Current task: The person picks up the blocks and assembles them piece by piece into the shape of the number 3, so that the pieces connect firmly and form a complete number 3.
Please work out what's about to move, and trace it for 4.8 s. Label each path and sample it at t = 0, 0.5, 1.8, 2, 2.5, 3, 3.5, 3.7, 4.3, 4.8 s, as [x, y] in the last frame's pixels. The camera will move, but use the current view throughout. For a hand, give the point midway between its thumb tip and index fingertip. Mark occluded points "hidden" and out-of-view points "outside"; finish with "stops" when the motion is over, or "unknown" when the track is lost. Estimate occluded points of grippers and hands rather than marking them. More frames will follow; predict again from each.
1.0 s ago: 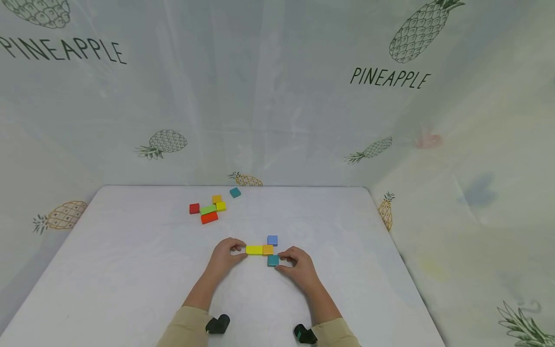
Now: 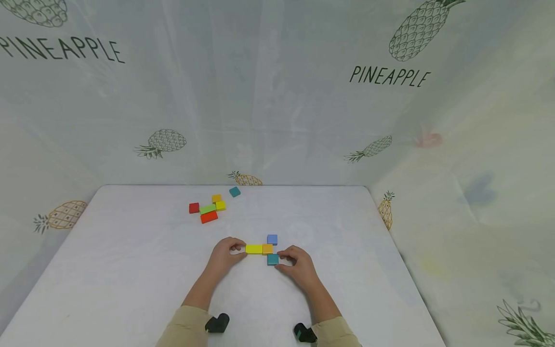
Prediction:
red square block: [194, 207] [194, 207] [194, 207] [194, 207] [194, 209] [194, 208] [194, 208] [195, 208] [195, 209] [204, 214]
left hand: [246, 253] [246, 253] [203, 221] [198, 217] [194, 211] [193, 211] [193, 211] [194, 210] [194, 210] [203, 216]

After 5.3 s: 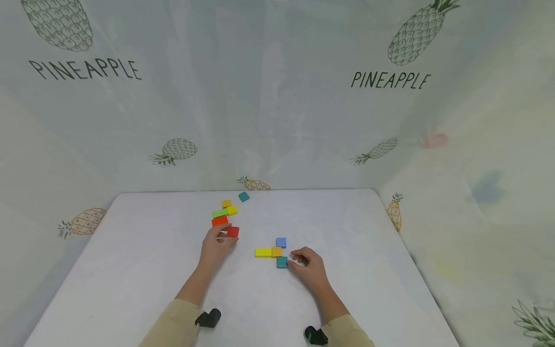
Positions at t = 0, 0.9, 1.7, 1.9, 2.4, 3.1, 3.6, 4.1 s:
red square block: [233, 232] [268, 266] [278, 279] [278, 278] stops
left hand: [233, 234] [270, 270] [281, 284] [281, 283] [277, 283] stops

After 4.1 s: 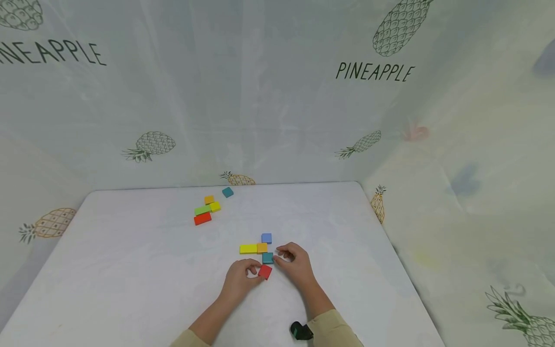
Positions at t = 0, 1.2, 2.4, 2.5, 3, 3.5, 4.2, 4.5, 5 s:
left hand: [264, 277] [258, 270] [202, 223] [202, 222] [204, 219] [197, 215] [194, 215] [195, 217] [198, 216]

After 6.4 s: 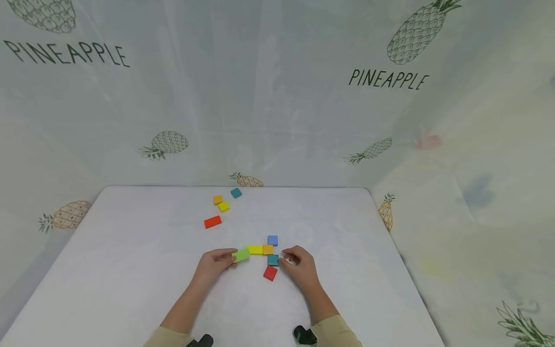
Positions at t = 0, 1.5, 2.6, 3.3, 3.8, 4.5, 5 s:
light green rectangular block: [241, 254] [252, 275] [253, 277] [255, 278] stops
left hand: [235, 259] [247, 281] [246, 280] [247, 283] [247, 284] [247, 285] [243, 269]

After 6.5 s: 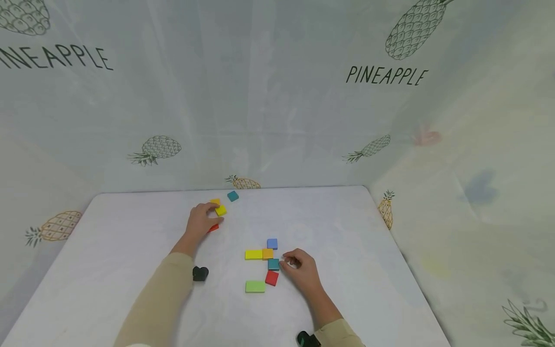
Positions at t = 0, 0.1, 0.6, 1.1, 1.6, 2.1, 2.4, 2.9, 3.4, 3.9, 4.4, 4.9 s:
yellow square block: [221, 210] [221, 210] [221, 211] [224, 212] [229, 227] [234, 243] [236, 255] [237, 272] [237, 282] [238, 285] stops
left hand: [218, 214] [218, 214] [217, 214] [220, 216] [226, 231] [232, 248] [235, 260] [236, 277] [236, 288] [238, 291] stops

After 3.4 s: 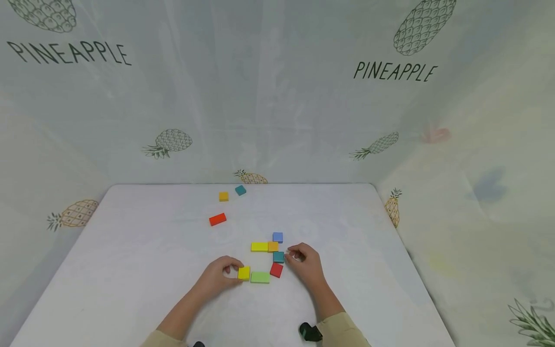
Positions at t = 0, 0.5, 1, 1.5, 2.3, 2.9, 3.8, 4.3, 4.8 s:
left hand: [243, 278] [244, 282] [245, 283] [246, 284] [246, 285] [246, 285] [237, 251] [228, 211] [224, 202]

